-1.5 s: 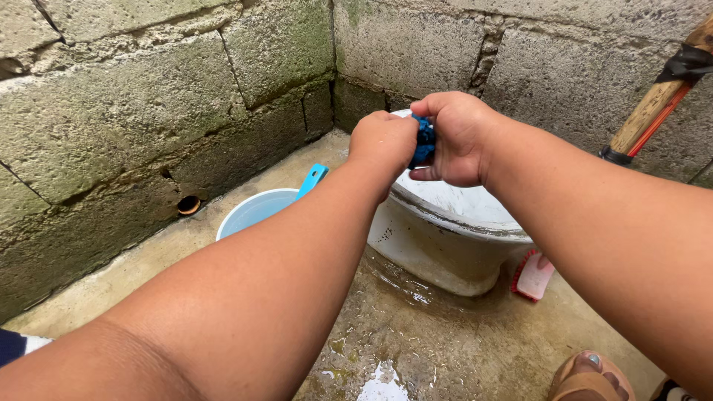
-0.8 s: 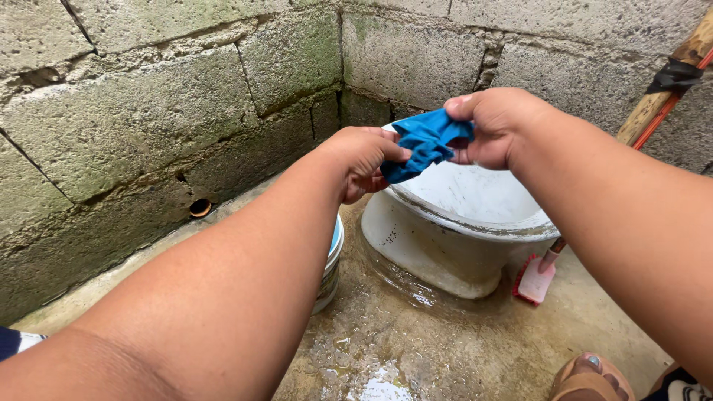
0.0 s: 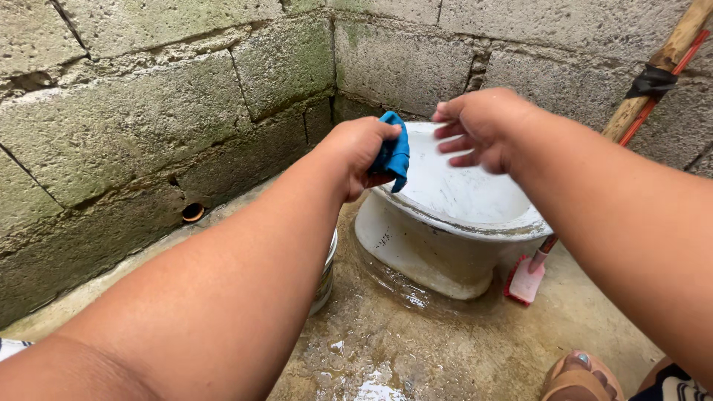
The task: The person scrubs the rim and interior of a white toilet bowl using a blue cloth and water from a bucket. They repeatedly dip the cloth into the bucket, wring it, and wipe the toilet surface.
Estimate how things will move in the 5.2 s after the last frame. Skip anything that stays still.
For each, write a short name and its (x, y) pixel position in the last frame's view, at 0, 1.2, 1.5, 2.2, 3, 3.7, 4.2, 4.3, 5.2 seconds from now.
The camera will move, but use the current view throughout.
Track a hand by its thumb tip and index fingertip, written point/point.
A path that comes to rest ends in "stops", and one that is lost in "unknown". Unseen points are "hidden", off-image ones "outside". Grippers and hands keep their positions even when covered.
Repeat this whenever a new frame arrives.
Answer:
blue cloth: (393, 151) (454, 234) (460, 233) (472, 224) (420, 225) (365, 182) (372, 173) (364, 185) (371, 178)
left hand: (398, 127)/(397, 132) (383, 145)/(383, 152) (428, 178)/(421, 182) (431, 142)/(414, 144) (364, 165)/(354, 164) (345, 142)/(345, 146) (341, 144)/(341, 148) (343, 147)/(342, 151) (359, 141)/(355, 145)
right hand: (437, 105)/(434, 122) (456, 228)/(452, 220) (463, 229)/(459, 225) (489, 218)/(492, 220) (422, 221)/(421, 222) (356, 174)/(352, 155) (349, 183)/(351, 153) (344, 174)/(348, 145) (382, 211)/(361, 182)

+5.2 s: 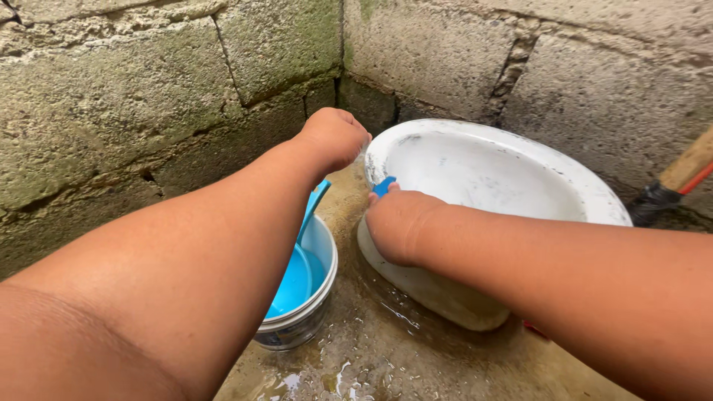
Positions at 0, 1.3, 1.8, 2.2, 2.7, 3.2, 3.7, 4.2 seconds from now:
blue cloth: (384, 187) (487, 274) (517, 261) (410, 203) (449, 239) (444, 174) (468, 239) (465, 235)
left hand: (371, 139)/(366, 143) (431, 196)/(441, 186) (537, 284)/(507, 243) (476, 233)/(432, 201) (425, 247)/(454, 236) (429, 168)/(442, 160) (459, 252)/(462, 245) (501, 269)/(477, 227)
right hand: (395, 230)/(371, 190) (514, 270)/(480, 240) (543, 189)/(530, 173) (526, 181)/(513, 175) (519, 185)/(509, 183) (520, 173)/(506, 173) (524, 177)/(512, 176) (522, 180)/(510, 177)

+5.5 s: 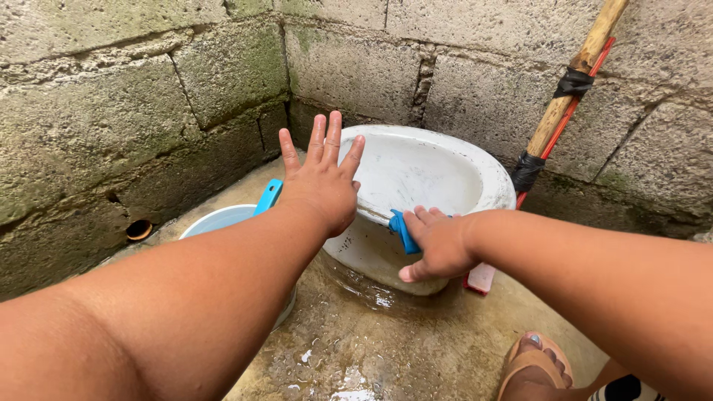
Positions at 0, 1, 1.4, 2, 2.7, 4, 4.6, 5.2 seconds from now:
blue cloth: (404, 232) (449, 225) (481, 188) (504, 189) (407, 226) (351, 190) (399, 217) (342, 201)
left hand: (354, 182)/(358, 137) (375, 190)/(371, 167) (354, 189)/(349, 176) (399, 201)/(398, 176) (398, 229)/(410, 208) (372, 207)/(363, 192) (393, 197)/(393, 198) (319, 163)/(317, 176)
right hand: (406, 277)/(409, 212) (456, 245)/(446, 215) (459, 204)/(472, 203) (471, 202)/(499, 197) (405, 244)/(408, 228) (417, 196)/(408, 174) (415, 199)/(401, 188) (350, 212)/(349, 201)

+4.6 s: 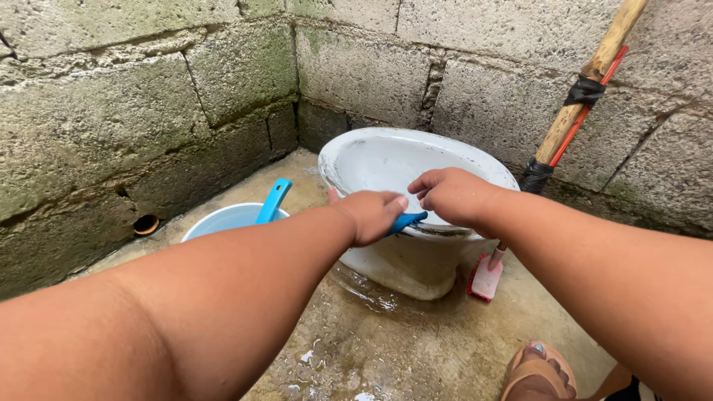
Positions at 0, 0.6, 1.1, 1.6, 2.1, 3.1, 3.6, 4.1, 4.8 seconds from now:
blue cloth: (405, 221) (348, 203) (326, 159) (357, 132) (428, 142) (404, 220) (472, 212) (414, 222) (448, 238)
left hand: (401, 201)/(400, 201) (327, 165)/(325, 177) (309, 145)/(308, 154) (302, 129)/(308, 142) (307, 123)/(320, 147) (370, 124)/(369, 141) (376, 134)/(373, 156) (364, 149)/(360, 169) (341, 165)/(335, 181)
right hand: (422, 203)/(408, 191) (357, 215)/(355, 204) (305, 186)/(312, 161) (335, 149)/(346, 129) (412, 161)/(434, 133) (384, 228)/(401, 226) (461, 230)/(469, 218) (408, 238)/(421, 226) (423, 235)/(448, 228)

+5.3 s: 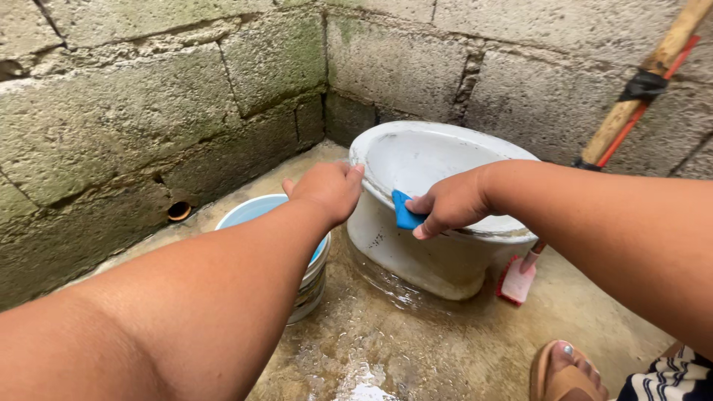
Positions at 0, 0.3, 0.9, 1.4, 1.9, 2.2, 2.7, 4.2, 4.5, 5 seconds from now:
blue cloth: (407, 211) (363, 186) (356, 140) (373, 132) (402, 120) (392, 126) (483, 147) (352, 146) (373, 129) (370, 132)
left hand: (358, 166)/(353, 180) (342, 169)/(336, 180) (333, 158)/(329, 166) (322, 145)/(322, 158) (324, 144)/(325, 158) (322, 143)/(324, 158) (323, 134)/(325, 151) (329, 143)/(330, 157) (343, 158)/(338, 166) (353, 173)/(348, 174)
right hand: (420, 240)/(410, 209) (371, 219)/(363, 186) (336, 160)/(351, 142) (357, 146)/(365, 131) (375, 132)/(393, 118) (367, 140)/(381, 123) (460, 172)/(487, 147) (339, 169)/(341, 159) (352, 142)/(364, 136) (352, 146)/(363, 129)

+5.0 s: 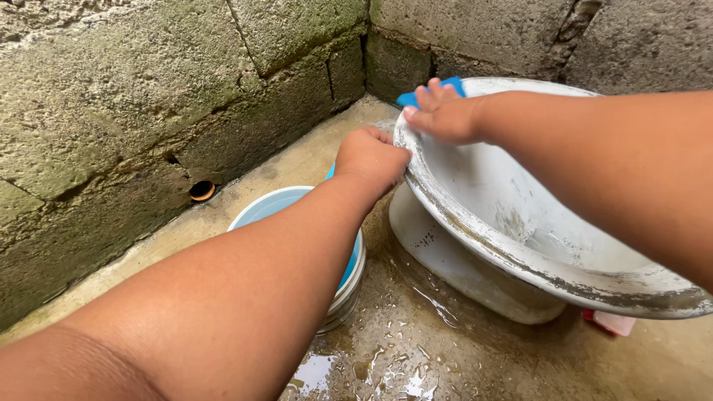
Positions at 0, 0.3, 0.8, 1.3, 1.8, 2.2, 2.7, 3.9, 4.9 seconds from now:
blue cloth: (429, 92) (530, 84) (427, 98) (460, 82) (409, 127) (407, 169) (408, 107) (675, 176) (410, 173)
left hand: (405, 157)/(397, 156) (400, 158)/(394, 155) (400, 157)/(393, 157) (411, 151)/(400, 150) (378, 122)/(378, 140) (373, 118)/(379, 137) (398, 131)/(390, 149) (397, 131)/(386, 146) (379, 124)/(385, 159)
right hand: (403, 115)/(419, 88) (487, 101)/(525, 72) (399, 118)/(413, 99) (421, 103)/(450, 78) (382, 170)/(392, 149) (395, 212)/(402, 192) (399, 134)/(398, 116) (613, 212)/(638, 190) (419, 209)/(407, 175)

